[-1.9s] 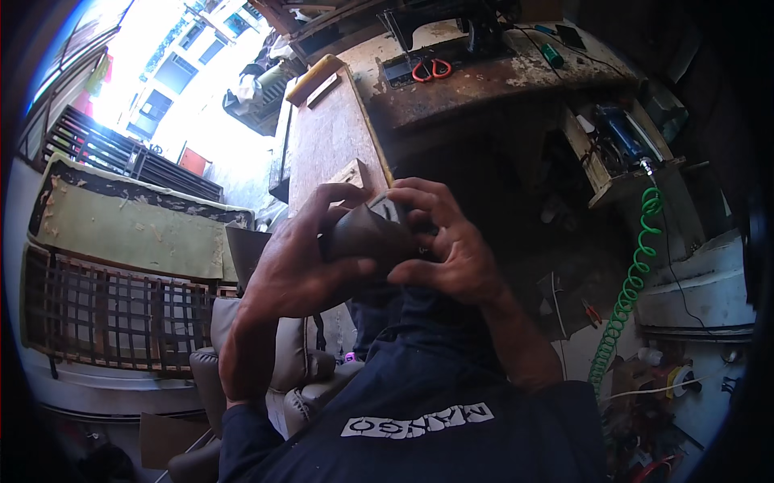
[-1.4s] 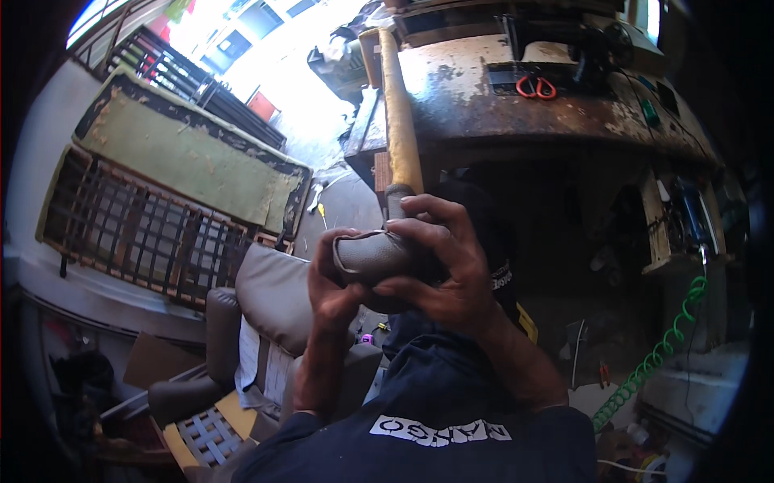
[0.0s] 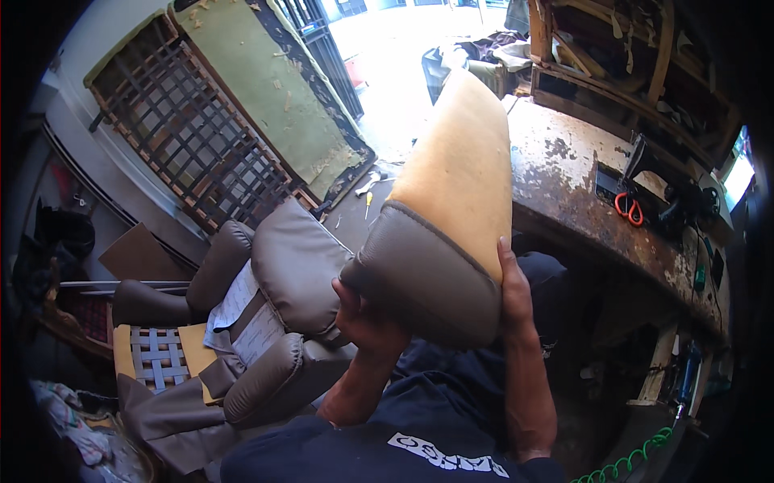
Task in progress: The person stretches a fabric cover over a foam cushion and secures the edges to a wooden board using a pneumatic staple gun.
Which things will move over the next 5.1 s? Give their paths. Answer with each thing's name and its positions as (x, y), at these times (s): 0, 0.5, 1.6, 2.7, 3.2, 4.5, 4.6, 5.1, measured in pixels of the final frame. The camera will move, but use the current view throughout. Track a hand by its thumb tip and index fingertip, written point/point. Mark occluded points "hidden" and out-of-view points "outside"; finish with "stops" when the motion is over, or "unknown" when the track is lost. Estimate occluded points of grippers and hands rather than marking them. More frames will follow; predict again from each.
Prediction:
foam-padded wooden board: (455, 187) (451, 198) (542, 179) (579, 243) (593, 248) (590, 244) (584, 240) (560, 239)
gray-brown leatherette cover: (426, 278) (422, 277) (541, 291) (533, 335) (557, 331) (547, 344) (541, 351) (509, 364)
left hand: (323, 285)/(364, 250) (324, 270)/(382, 241) (498, 273)/(530, 255) (515, 326)/(539, 316) (575, 339)/(558, 295) (568, 352)/(564, 329) (539, 386)/(548, 330) (466, 361)/(483, 353)
right hand: (507, 240)/(480, 237) (502, 235)/(480, 240) (536, 281)/(515, 266) (563, 335)/(559, 315) (573, 320)/(574, 309) (544, 354)/(542, 348) (552, 352)/(550, 349) (543, 383)/(549, 374)

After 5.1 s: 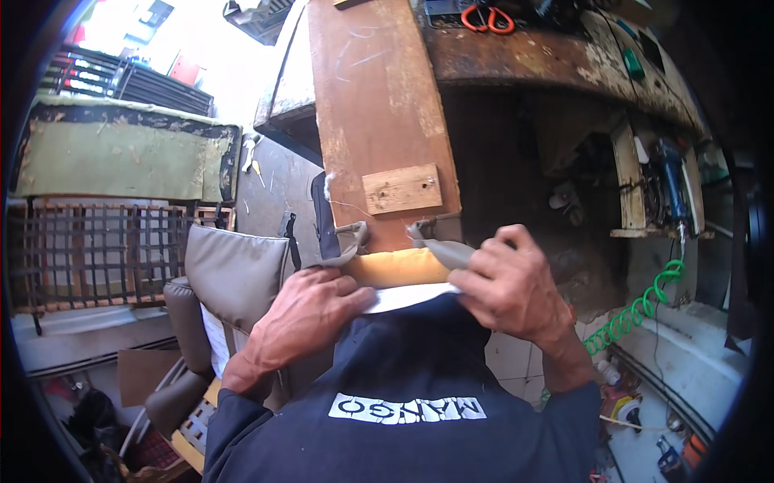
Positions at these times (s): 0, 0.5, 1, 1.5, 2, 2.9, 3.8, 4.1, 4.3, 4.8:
foam-padded wooden board: (381, 115) (365, 119) (353, 122) (330, 124) (318, 127) (328, 124) (363, 105) stops
gray-brown leatherette cover: (403, 293) (396, 306) (381, 260) (375, 258) (352, 255) (342, 258) (359, 251) (351, 250) (353, 249) (358, 247)
left hand: (355, 313)/(367, 295) (313, 299)/(292, 271) (395, 286)/(361, 250) (390, 294)/(370, 257) (353, 279)/(331, 258) (333, 254)/(333, 251) (359, 243)/(343, 239) (346, 241)/(324, 236) (347, 240)/(326, 232) (350, 240)/(330, 232)
right hand: (462, 292)/(459, 282) (457, 332)/(440, 320) (375, 330)/(366, 308) (369, 257)/(373, 249) (358, 268)/(353, 261) (332, 235)/(334, 227) (345, 230)/(346, 225) (343, 230)/(343, 225) (343, 230)/(345, 223) (345, 227)/(352, 219)

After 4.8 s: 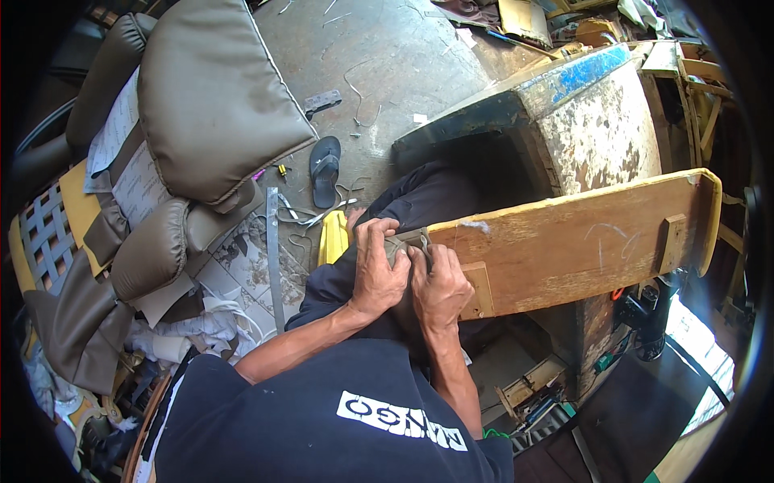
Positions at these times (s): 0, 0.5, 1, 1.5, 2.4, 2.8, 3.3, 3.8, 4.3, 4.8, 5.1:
foam-padded wooden board: (566, 245) (569, 237) (554, 227) (561, 239) (567, 246) stops
gray-brown leatherette cover: (406, 280) (410, 288) (398, 290) (413, 294) (408, 299) stops
blue pneumatic staple gun with green hose: (541, 406) (541, 406) (549, 391) (561, 411) (460, 259) (457, 250) (451, 248) (449, 249) (449, 248) (454, 253) (456, 255)
left hand: (399, 253)/(394, 225) (390, 237)/(395, 216) (381, 226)/(382, 200) (390, 239)/(392, 211) (403, 245)/(400, 209) (404, 247)/(399, 205) (404, 258)/(401, 207) (404, 257)/(402, 210) (404, 253)/(400, 214) (400, 256)/(398, 220) (401, 256)/(398, 221)
right hand: (416, 249)/(429, 254) (439, 263)/(452, 257) (537, 389)/(548, 396) (548, 404)/(553, 412) (460, 285)/(459, 290) (462, 280)/(459, 287) (455, 275)/(453, 284) (454, 275)/(453, 285) (456, 276)/(452, 284) (461, 282)/(458, 292) (462, 290)/(459, 297)

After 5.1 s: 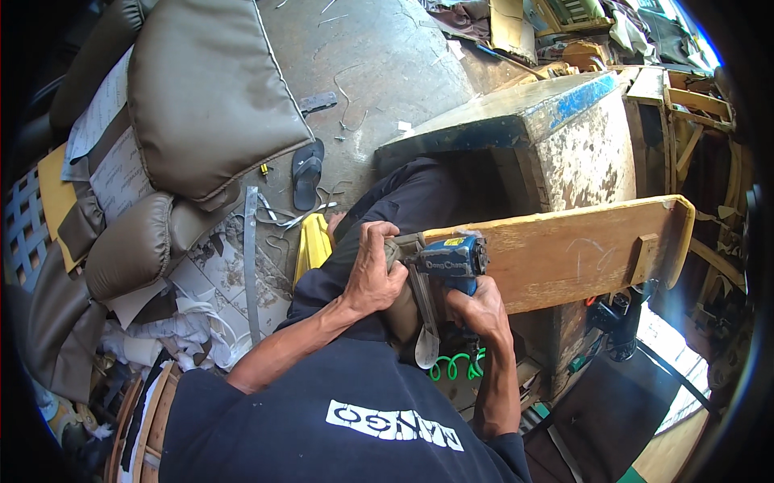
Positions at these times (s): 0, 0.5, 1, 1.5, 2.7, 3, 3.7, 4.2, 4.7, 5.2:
foam-padded wooden board: (554, 257) (552, 260) (545, 256) (538, 251) (548, 330) (551, 336) (565, 363) (570, 353) (563, 319) (559, 290)
gray-brown leatherette cover: (403, 308) (402, 306) (403, 306) (395, 298) (472, 382) (476, 378) (483, 394) (480, 390) (463, 376) (465, 379)
blue pneumatic staple gun with green hose: (451, 264) (450, 263) (490, 305) (555, 398) (518, 406) stops
left hand: (394, 264)/(393, 229) (393, 263)/(391, 230) (386, 260)/(386, 229) (383, 244)/(394, 220) (473, 387)/(492, 370) (496, 381)/(503, 364) (492, 398)/(502, 393) (487, 399)/(496, 398) (513, 393)/(515, 383) (512, 412)/(519, 412)
right hand: (453, 297)/(450, 304) (445, 291)/(443, 296) (470, 327)/(472, 309) (536, 398)/(553, 402) (461, 392)/(477, 388) (472, 394)/(485, 388) (473, 389)/(495, 394) (477, 388)/(484, 387) (482, 383)/(492, 378) (496, 400)/(509, 389)

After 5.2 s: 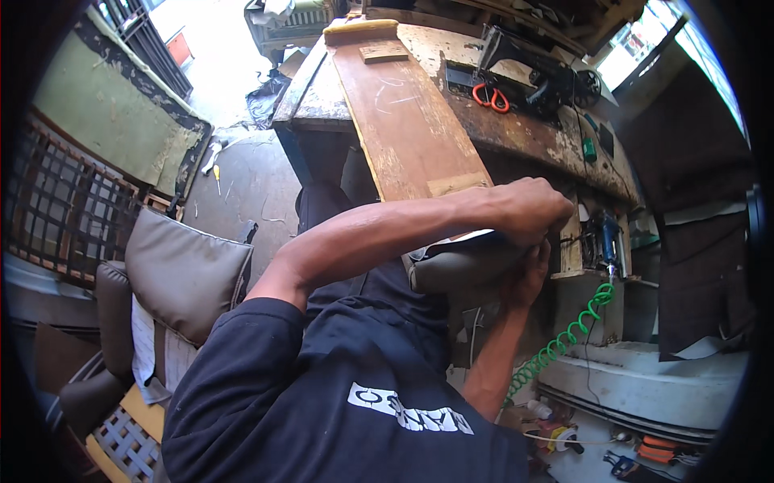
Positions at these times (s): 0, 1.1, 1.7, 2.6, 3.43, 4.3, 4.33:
foam-padded wooden board: (411, 130) (446, 134) (462, 141) (465, 139) (428, 132) (407, 129) (407, 129)
gray-brown leatherette cover: (472, 263) (456, 272) (475, 256) (470, 257) (444, 262) (406, 260) (400, 260)
left hand: (538, 233)/(548, 226) (518, 242)/(531, 235) (488, 231)/(494, 223) (471, 214)/(475, 209) (470, 215)/(451, 218) (451, 267)/(454, 238) (450, 280)/(455, 247)
right hand: (536, 249)/(537, 229) (489, 254)/(497, 239) (474, 264)/(486, 241) (474, 267)/(484, 249) (474, 249)/(480, 248) (447, 258)/(459, 240) (447, 259)/(458, 240)

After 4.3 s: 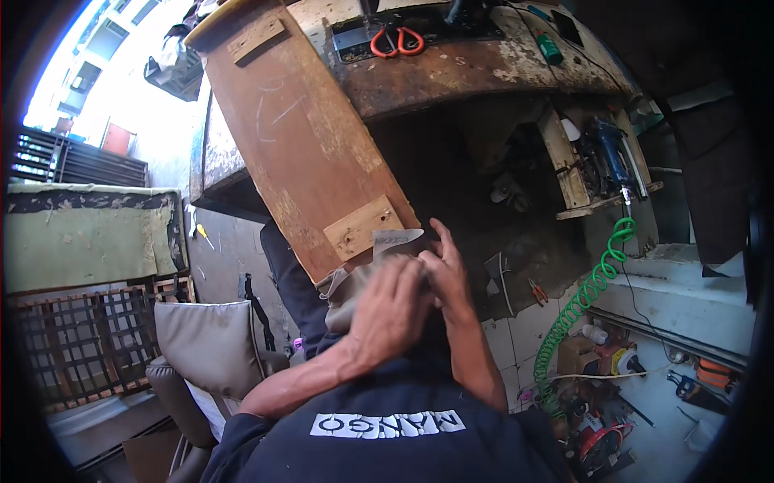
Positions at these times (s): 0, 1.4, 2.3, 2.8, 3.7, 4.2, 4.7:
foam-padded wooden board: (307, 142) (310, 160) (311, 157) (308, 165) stops
gray-brown leatherette cover: (365, 284) (340, 301) (360, 292) (347, 303) (347, 300) (355, 303) (342, 302)
left hand: (423, 290)/(412, 255) (373, 320)/(379, 286) (362, 318)/(371, 305) (366, 316)/(367, 318) (372, 320)/(355, 318) (375, 295)/(363, 292) (310, 242)/(314, 237)
right hand: (420, 256)/(430, 222) (410, 263)/(410, 251) (395, 309)/(398, 297) (373, 290)/(375, 288) (389, 276)/(390, 274) (388, 293)/(382, 284) (387, 295)/(383, 288)

